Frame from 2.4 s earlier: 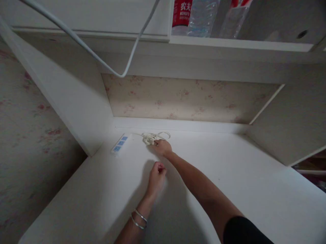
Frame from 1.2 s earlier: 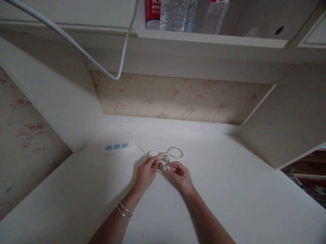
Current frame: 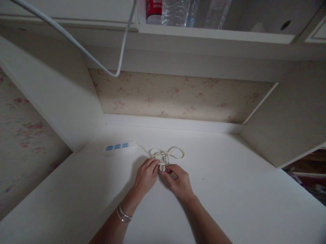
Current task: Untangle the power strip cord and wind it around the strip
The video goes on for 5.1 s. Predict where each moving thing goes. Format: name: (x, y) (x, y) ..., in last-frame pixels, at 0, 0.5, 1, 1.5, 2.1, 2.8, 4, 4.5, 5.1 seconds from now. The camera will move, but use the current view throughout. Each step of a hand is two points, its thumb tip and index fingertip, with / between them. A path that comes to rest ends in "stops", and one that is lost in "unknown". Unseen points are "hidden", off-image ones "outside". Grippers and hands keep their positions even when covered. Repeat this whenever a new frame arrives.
left hand: (157, 165)/(162, 163) (158, 168)/(161, 168) (161, 166)/(164, 163) (161, 167)/(163, 162) (163, 167)/(166, 163) (164, 168)/(167, 163) (160, 163)/(163, 158) (159, 160)/(161, 156) (156, 161)/(157, 159)
right hand: (165, 173)/(164, 169) (165, 173)/(164, 170) (166, 171)/(165, 167) (167, 170)/(168, 164) (165, 171)/(166, 164) (168, 167)/(170, 166) (171, 170)/(167, 168) (169, 171)/(165, 162) (172, 167)/(168, 158)

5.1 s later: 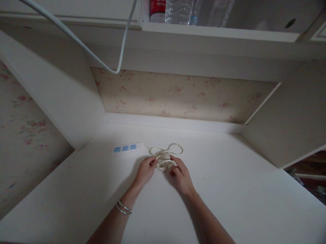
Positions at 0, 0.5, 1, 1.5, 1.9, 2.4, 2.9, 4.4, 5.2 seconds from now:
left hand: (157, 160)/(158, 158) (159, 160)/(159, 161) (160, 162)/(161, 163) (162, 162)/(163, 157) (165, 165)/(167, 161) (167, 169)/(174, 164) (165, 172)/(170, 166) (165, 169)/(169, 166) (164, 166)/(166, 164)
right hand: (173, 166)/(170, 157) (173, 161)/(172, 160) (175, 161)/(174, 161) (176, 159)/(174, 160) (176, 162)/(176, 162) (173, 162)/(171, 158) (181, 157)/(179, 155) (176, 160)/(176, 157) (172, 167)/(171, 167)

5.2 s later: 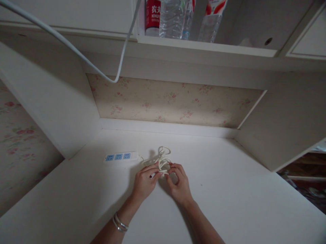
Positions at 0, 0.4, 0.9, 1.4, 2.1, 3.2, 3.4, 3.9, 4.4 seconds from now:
left hand: (160, 173)/(162, 171) (159, 169)/(160, 169) (155, 166)/(156, 166) (155, 166)/(156, 167) (153, 164)/(153, 164) (160, 171)/(157, 163) (160, 170)/(160, 163) (158, 167)/(160, 167) (157, 165)/(159, 167)
right hand: (168, 175)/(168, 174) (166, 175)/(165, 172) (169, 173)/(166, 172) (160, 179)/(160, 175) (161, 178)/(157, 180) (161, 176)/(158, 175) (161, 177)/(158, 172) (160, 178)/(156, 170) (161, 176)/(157, 168)

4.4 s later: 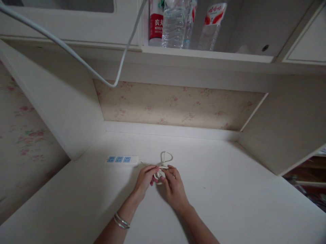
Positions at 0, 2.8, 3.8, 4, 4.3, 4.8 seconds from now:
left hand: (159, 167)/(161, 170) (157, 166)/(157, 169) (154, 165)/(154, 166) (153, 166)/(155, 167) (151, 167)/(152, 160) (150, 165)/(153, 163)
right hand: (163, 178)/(159, 170) (166, 180)/(165, 174) (170, 174)/(170, 167) (170, 174)/(169, 165) (171, 173)/(170, 173) (170, 178)/(166, 170)

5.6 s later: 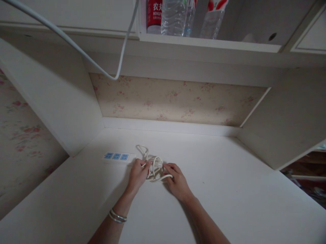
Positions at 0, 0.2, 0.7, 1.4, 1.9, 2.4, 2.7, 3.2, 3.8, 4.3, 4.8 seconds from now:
white power strip with cord: (154, 165) (153, 166) (154, 164) (153, 165) (156, 163) (156, 162) (156, 162) (155, 159) (158, 163) stops
left hand: (149, 161)/(146, 164) (147, 159)/(145, 162) (147, 168)/(155, 162) (147, 161)/(151, 157) (149, 162)/(145, 150) (153, 163)/(153, 157) (155, 165)/(155, 163) (163, 172)/(167, 165) (163, 175)/(161, 169) (165, 173)/(161, 159) (159, 170)/(158, 157)
right hand: (168, 176)/(162, 166) (168, 175)/(163, 164) (164, 185)/(156, 173) (161, 174)/(159, 165) (175, 167)/(176, 161) (173, 168)/(172, 170) (172, 171)/(168, 170) (162, 178)/(159, 179) (189, 159)/(186, 158) (191, 159)/(189, 155) (182, 162)/(181, 162)

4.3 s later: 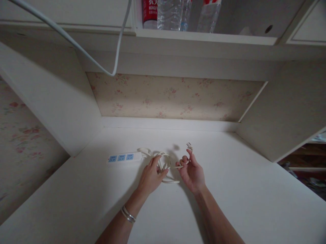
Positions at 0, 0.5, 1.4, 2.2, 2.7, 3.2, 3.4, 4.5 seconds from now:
white power strip with cord: (161, 161) (160, 161) (154, 157) (157, 159) (157, 158) (155, 158) (154, 159) (157, 160)
left hand: (165, 169)/(161, 156) (159, 167)/(159, 154) (156, 161)/(153, 158) (155, 158)/(153, 160) (153, 158)/(155, 154) (154, 158)/(154, 157) (152, 157)/(153, 157) (156, 160)/(158, 159)
right hand: (191, 155)/(189, 151) (182, 157)/(181, 157) (183, 158)/(182, 159) (177, 157)/(177, 158) (178, 157)/(177, 156) (171, 164)/(168, 162) (174, 165)/(171, 159) (166, 173)/(163, 161)

